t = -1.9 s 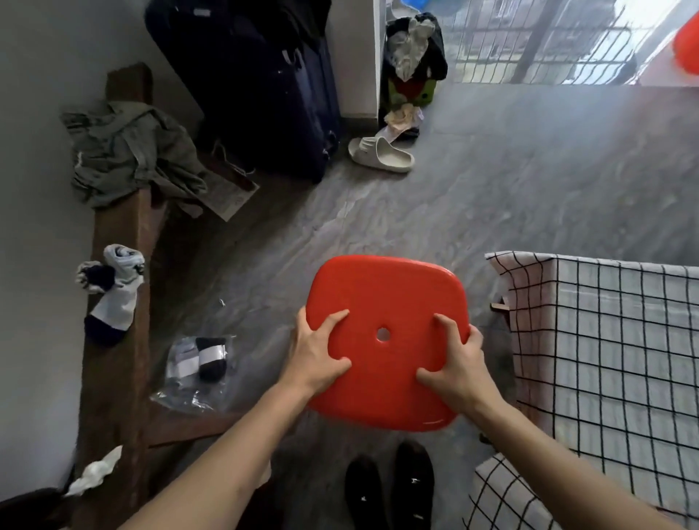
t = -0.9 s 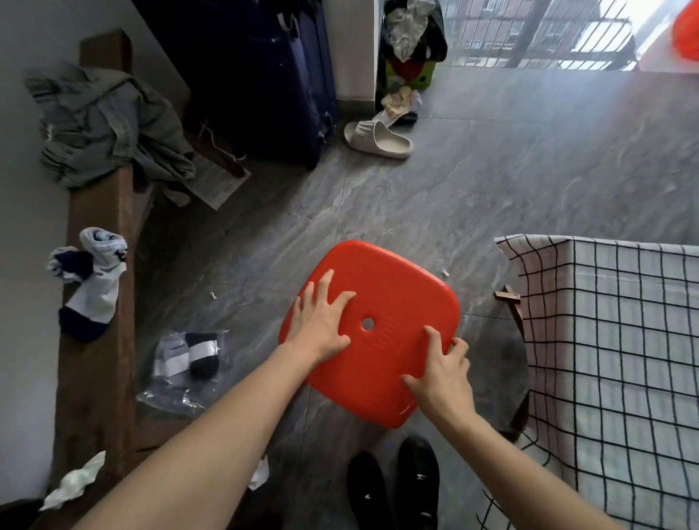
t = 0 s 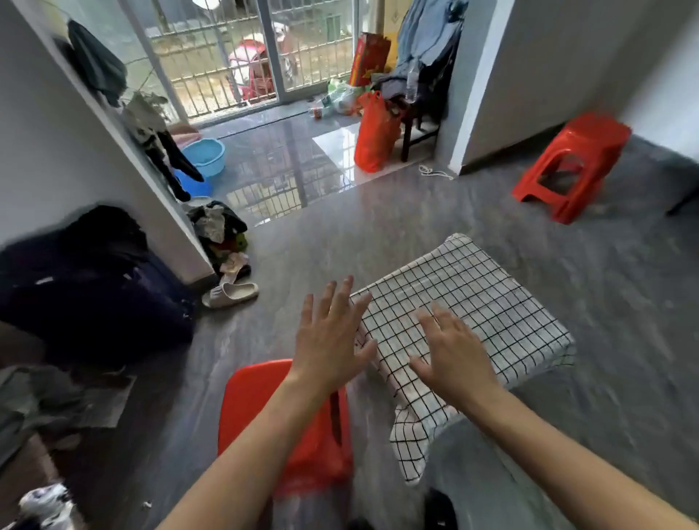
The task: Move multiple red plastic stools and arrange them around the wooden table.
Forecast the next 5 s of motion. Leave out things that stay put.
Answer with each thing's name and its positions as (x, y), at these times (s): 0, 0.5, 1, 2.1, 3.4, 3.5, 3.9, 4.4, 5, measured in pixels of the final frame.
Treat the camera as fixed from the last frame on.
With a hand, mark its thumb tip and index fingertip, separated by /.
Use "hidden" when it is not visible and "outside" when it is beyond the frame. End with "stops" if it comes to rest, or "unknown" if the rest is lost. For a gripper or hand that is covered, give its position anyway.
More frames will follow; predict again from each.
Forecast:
left hand: (378, 340)/(368, 289) (612, 347)/(624, 289) outside outside outside outside outside outside outside
right hand: (408, 354)/(417, 309) (643, 370)/(657, 326) outside outside outside outside outside outside outside

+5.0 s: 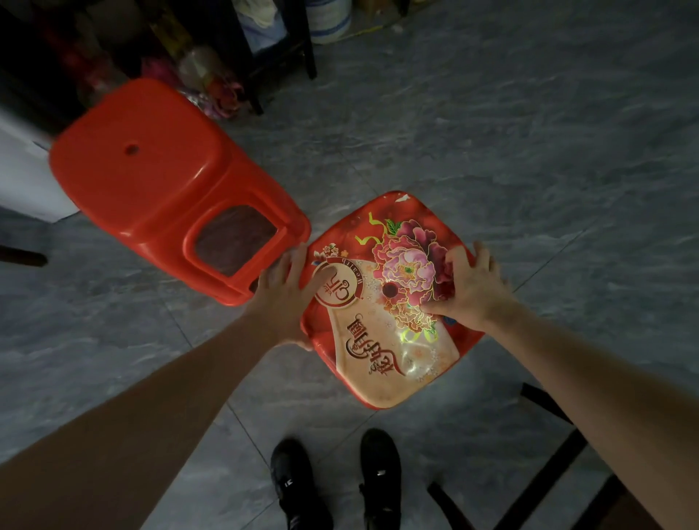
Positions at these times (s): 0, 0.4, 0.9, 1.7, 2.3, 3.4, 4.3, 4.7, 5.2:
red stool with floral seat: (393, 297) (395, 297) (360, 300) (169, 459) outside outside outside outside outside
left hand: (318, 349)/(332, 260) (314, 351)/(337, 264) (272, 386)/(274, 292) outside unknown
right hand: (416, 311)/(449, 263) (419, 310)/(449, 264) (371, 322)/(385, 239) outside outside unknown

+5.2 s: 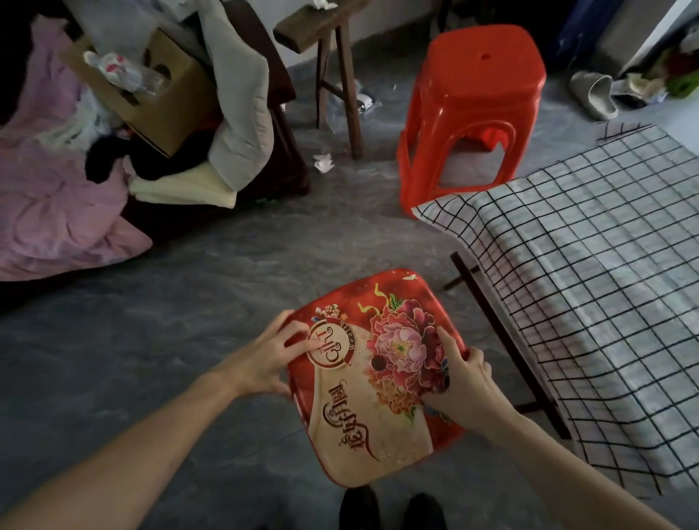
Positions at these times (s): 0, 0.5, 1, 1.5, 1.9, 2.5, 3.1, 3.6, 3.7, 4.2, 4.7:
red stool with floral seat: (377, 374) (360, 369) (371, 378) (371, 378) hidden hidden hidden hidden hidden hidden hidden
left hand: (298, 394)/(322, 339) (274, 349)/(292, 308) (425, 346)/(449, 288) unknown
right hand: (417, 394)/(442, 324) (400, 389)/(414, 343) (589, 384)/(599, 312) unknown

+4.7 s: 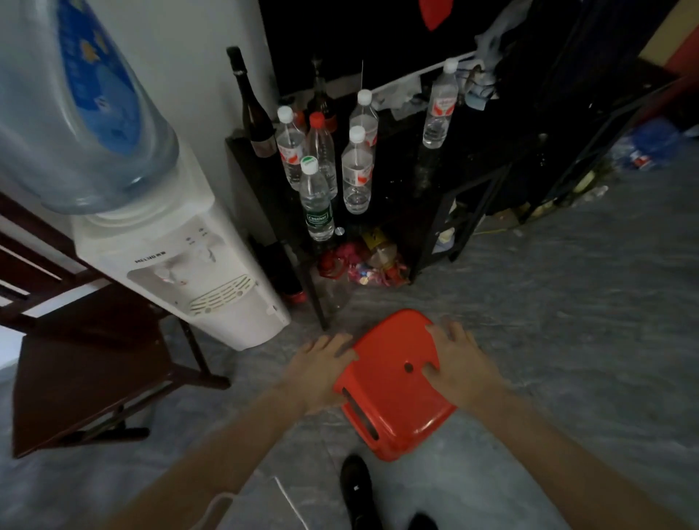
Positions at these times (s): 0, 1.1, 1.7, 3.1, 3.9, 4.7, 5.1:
plain red plastic stool: (399, 380) (399, 380) (399, 380) (409, 376) (369, 382) outside hidden
left hand: (344, 401)/(358, 355) (393, 455)/(383, 397) (381, 458)/(389, 400) (381, 426)/(392, 381) (333, 456)/(347, 400) outside unknown
right hand: (422, 364)/(429, 321) (442, 352)/(434, 321) (435, 379)/(431, 349) (425, 360)/(420, 330) (379, 360)/(366, 326) outside unknown

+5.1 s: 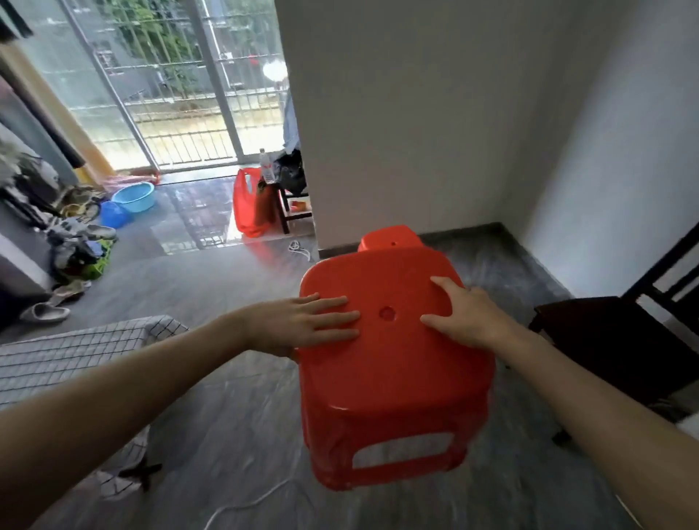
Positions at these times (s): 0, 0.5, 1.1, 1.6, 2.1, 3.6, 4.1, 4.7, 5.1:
plain red plastic stool: (393, 355) (254, 349) (215, 326) (216, 353) (235, 398) (238, 391) stops
left hand: (297, 360)/(354, 323) (150, 384)/(191, 331) (149, 353)/(162, 310) (173, 374)/(174, 344) (197, 418)/(204, 389) (155, 293)/(154, 279) (221, 209)/(221, 194) (341, 181)/(340, 170) (377, 178)/(376, 169)
right hand: (419, 315)/(433, 272) (246, 303)/(250, 270) (194, 273)/(179, 256) (186, 307)/(167, 295) (206, 353)/(188, 344) (195, 269)/(186, 252) (261, 198)/(258, 179) (386, 176)/(388, 160) (430, 168)/(433, 155)

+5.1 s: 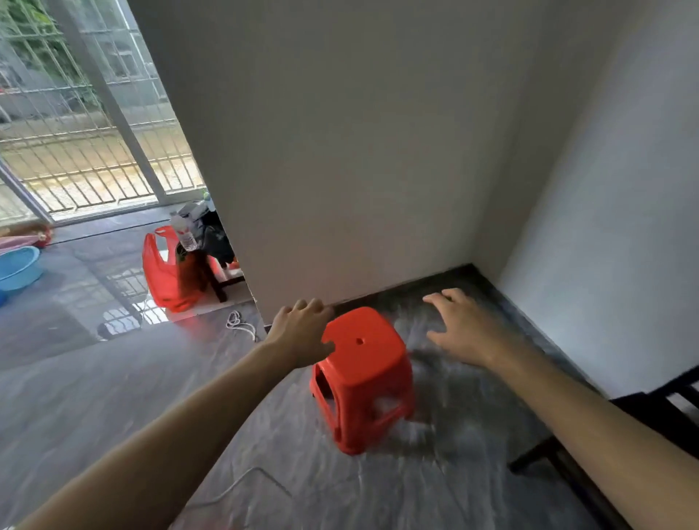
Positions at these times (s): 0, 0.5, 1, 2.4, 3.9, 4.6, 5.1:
plain red plastic stool: (363, 375) (363, 375) (363, 375) (363, 375) (366, 366) (347, 350) (291, 302)
left hand: (335, 340)/(331, 315) (350, 286)/(346, 270) (351, 277)/(347, 263) (364, 377)/(345, 351) (370, 384)/(350, 348) (355, 362)/(334, 331) (311, 310)/(279, 277)
right hand: (427, 332)/(425, 296) (409, 261)/(406, 238) (403, 251)/(395, 237) (377, 328)/(368, 314) (377, 336)/(361, 302) (353, 314)/(340, 283) (302, 251)/(289, 221)

